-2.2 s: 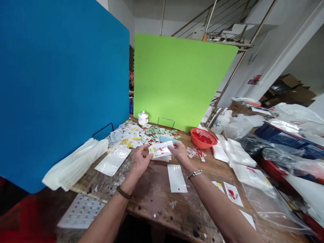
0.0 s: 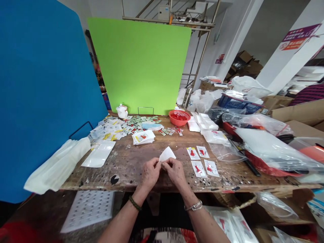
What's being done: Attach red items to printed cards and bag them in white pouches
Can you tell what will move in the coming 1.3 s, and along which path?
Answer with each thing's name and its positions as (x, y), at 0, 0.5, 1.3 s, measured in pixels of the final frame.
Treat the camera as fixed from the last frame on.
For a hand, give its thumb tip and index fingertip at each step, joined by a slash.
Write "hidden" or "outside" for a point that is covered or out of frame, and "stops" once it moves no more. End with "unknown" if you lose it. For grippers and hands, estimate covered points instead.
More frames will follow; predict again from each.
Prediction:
empty white pouch: (167, 155) (166, 153) (156, 162)
left hand: (161, 162)/(164, 163) (160, 162)/(161, 166) (159, 156)/(162, 156)
right hand: (163, 163)/(163, 167) (167, 161)/(164, 162) (165, 167)/(162, 159)

